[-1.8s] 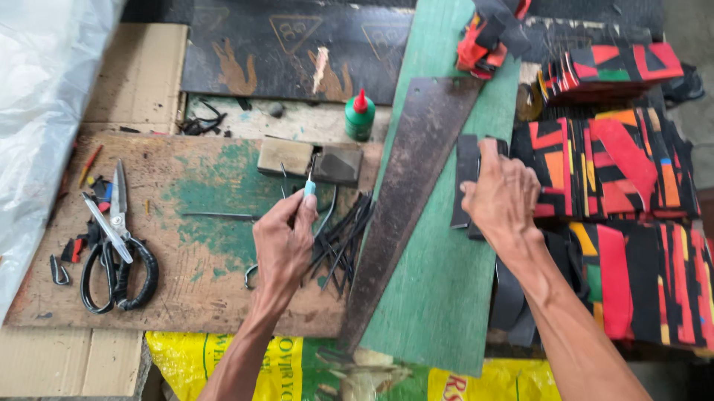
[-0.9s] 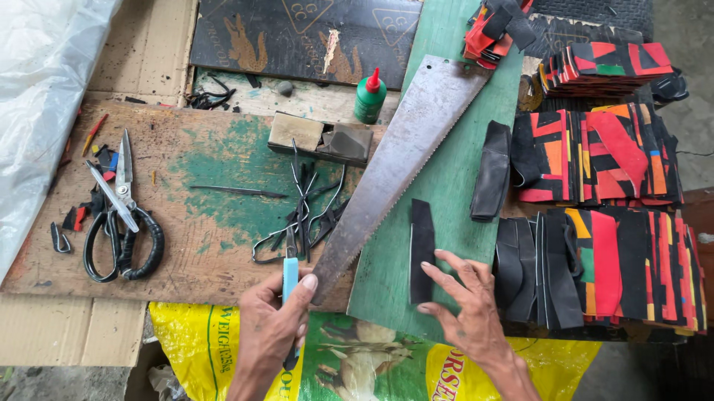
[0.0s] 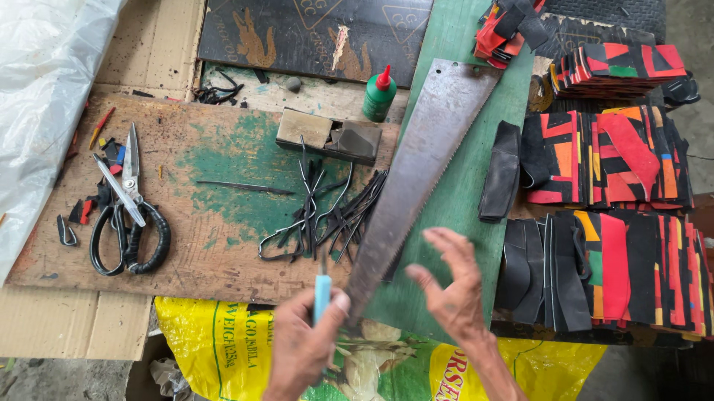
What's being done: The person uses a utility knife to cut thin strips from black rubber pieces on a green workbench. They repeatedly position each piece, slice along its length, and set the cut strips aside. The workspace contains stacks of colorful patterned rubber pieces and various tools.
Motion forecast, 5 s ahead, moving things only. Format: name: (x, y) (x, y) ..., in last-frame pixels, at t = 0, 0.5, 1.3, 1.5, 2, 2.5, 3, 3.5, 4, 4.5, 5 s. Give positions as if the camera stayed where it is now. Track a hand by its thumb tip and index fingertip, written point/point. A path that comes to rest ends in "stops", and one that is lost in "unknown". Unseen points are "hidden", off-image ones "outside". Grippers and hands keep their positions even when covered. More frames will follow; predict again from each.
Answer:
light blue utility knife: (322, 295) (354, 325) (350, 323) (350, 321) (350, 325) (347, 322) (347, 323) (347, 323) (346, 323) (347, 322) (382, 210)
left hand: (342, 303)/(343, 305) (369, 322)/(369, 328) (368, 322)/(370, 329) (369, 317)/(370, 327) (374, 326)/(371, 330) (367, 320)/(369, 332) (367, 322)/(367, 331) (367, 321)/(368, 331) (367, 320)/(367, 332) (364, 318)/(361, 323) (383, 217)/(386, 210)
right hand: (404, 273)/(424, 232) (404, 232)/(416, 199) (402, 229)/(410, 196) (402, 229)/(412, 196) (403, 225)/(411, 195) (402, 225)/(412, 195) (401, 226)/(411, 195) (401, 226)/(411, 195) (388, 267)/(402, 195) (386, 269)/(403, 188) (401, 259)/(399, 189)

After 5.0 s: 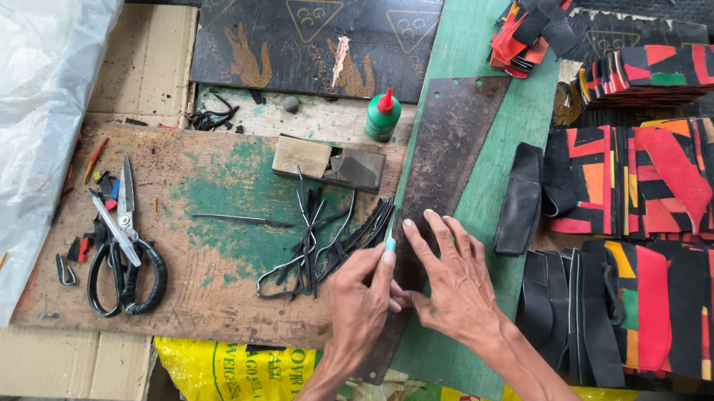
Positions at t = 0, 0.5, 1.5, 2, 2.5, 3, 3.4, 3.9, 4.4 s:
light blue utility knife: (390, 245) (399, 233) (388, 278) (383, 321) (373, 352) (395, 233) (398, 232) (391, 272) (376, 348)
left hand: (391, 256)/(395, 243) (399, 238)/(401, 233) (388, 290)/(387, 289) (382, 337)/(383, 323) (371, 368)/(371, 349) (397, 235)/(400, 225) (396, 241)/(397, 243) (390, 281)/(391, 283) (374, 360)/(376, 342)
right hand: (412, 297)/(410, 222) (406, 299)/(411, 219) (406, 297)/(410, 223) (397, 310)/(411, 219) (394, 309)/(410, 217) (408, 300)/(407, 219) (405, 302)/(408, 219) (404, 300)/(408, 219) (394, 309)/(410, 217)

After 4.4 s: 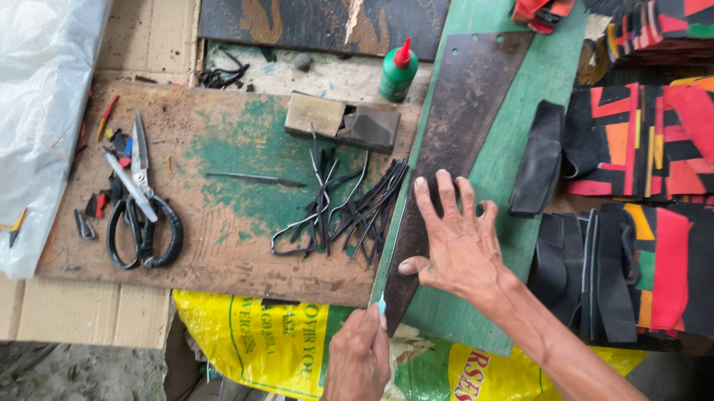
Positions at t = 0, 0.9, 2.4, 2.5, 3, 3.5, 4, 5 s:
light blue utility knife: (382, 307) (403, 195) (402, 222) (395, 248) (365, 290) (296, 247) (345, 313) (339, 311)
rusty saw blade: (442, 159) (438, 161) (444, 157) (443, 158) (444, 151) (443, 153) (439, 151) (428, 151)
thin white-edged rubber strip: hidden hidden hidden hidden (386, 232) (317, 215) (271, 204) (271, 204)
left hand: (380, 319)/(382, 302) (401, 200)/(405, 196) (398, 238)/(398, 241) (396, 257)/(396, 258) (374, 295)/(370, 284) (312, 242)/(311, 263) (373, 312)/(362, 312) (354, 309)/(347, 300)
right hand: (401, 271)/(419, 177) (420, 259)/(417, 180) (411, 258)/(421, 182) (410, 257)/(423, 181) (409, 254)/(423, 180) (407, 253)/(423, 180) (432, 230)/(455, 193) (600, 261)/(623, 243)

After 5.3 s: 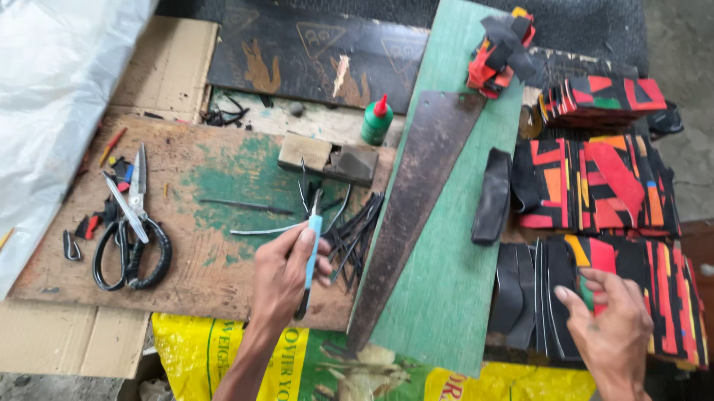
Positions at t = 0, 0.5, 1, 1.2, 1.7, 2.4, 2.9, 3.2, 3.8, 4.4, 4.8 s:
light blue utility knife: (312, 247) (347, 205) (351, 177) (353, 176) (328, 250) (288, 308) (285, 300) (290, 299) (302, 306) (344, 343) (347, 342)
rusty saw blade: (408, 200) (408, 200) (408, 200) (408, 200) (408, 200) (399, 179) (399, 174) (398, 175) (405, 184) (422, 204) (423, 202)
black rubber piece: (492, 196) (492, 196) (507, 196) (508, 196) (426, 277) (409, 271) (382, 262) (379, 263) (380, 275) (378, 251) (378, 251)
left hand: (307, 236)/(322, 232) (343, 192)/(352, 207) (349, 195)/(346, 195) (349, 192)/(348, 197) (340, 256)/(337, 258) (309, 308)/(312, 312) (309, 297)/(314, 290) (316, 294)/(319, 288) (325, 305)/(329, 301) (364, 342)/(363, 339) (365, 337)/(367, 339)
right hand: (565, 294)/(589, 278) (528, 229)/(546, 208) (508, 182)/(520, 149) (513, 170)/(520, 154) (436, 243)/(440, 221) (404, 321)/(418, 270) (375, 303)/(392, 253) (374, 303)/(391, 254) (380, 304)/(397, 254) (422, 256)/(435, 233) (396, 255)/(404, 224)

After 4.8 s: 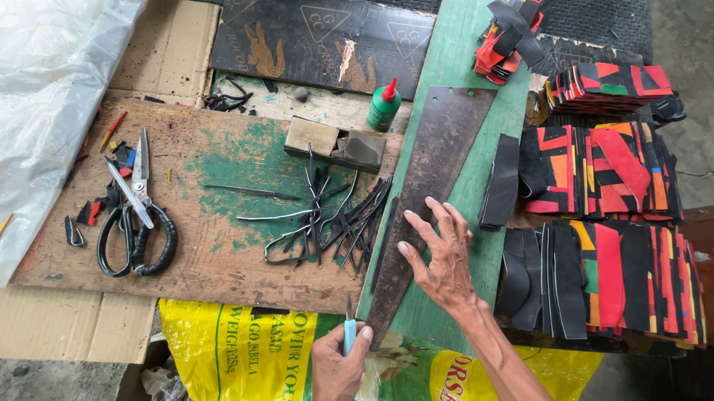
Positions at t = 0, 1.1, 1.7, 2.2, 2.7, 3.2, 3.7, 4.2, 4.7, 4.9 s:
light blue utility knife: (349, 334) (350, 332) (350, 331) (349, 331) (349, 331) (348, 332) (348, 331) (346, 332) (344, 337) (339, 290)
left hand: (368, 329)/(369, 330) (372, 328)/(372, 337) (370, 326)/(372, 340) (369, 326)/(371, 341) (369, 326)/(369, 344) (367, 326)/(369, 345) (366, 327)/(369, 343) (364, 328)/(368, 344) (360, 336)/(361, 346) (343, 302)/(343, 282)
right hand: (401, 246)/(408, 215) (401, 242)/(406, 211) (402, 240)/(407, 209) (401, 241)/(405, 210) (401, 240)/(405, 209) (390, 285)/(405, 207) (386, 282)/(407, 204) stops

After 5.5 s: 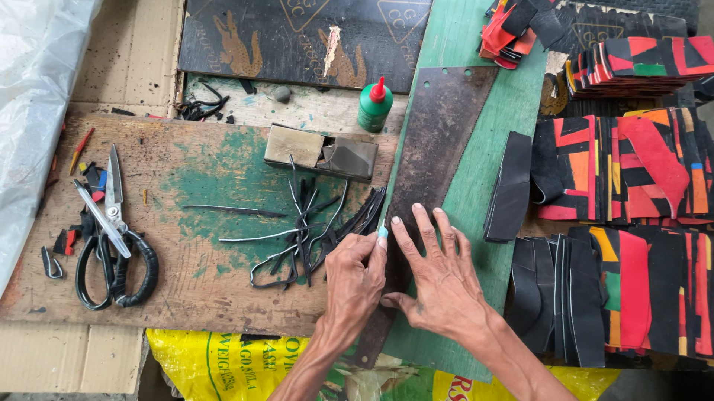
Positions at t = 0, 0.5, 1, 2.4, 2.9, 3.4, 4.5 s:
light blue utility knife: (382, 233) (381, 232) (383, 234) (359, 350) (380, 235) (380, 233) (360, 344)
left hand: (381, 239)/(383, 234) (381, 236)/(383, 236) (381, 246)/(382, 250) (358, 360)/(359, 346) (381, 240)/(382, 235) (380, 241)/(383, 242) (360, 364)/(358, 346)

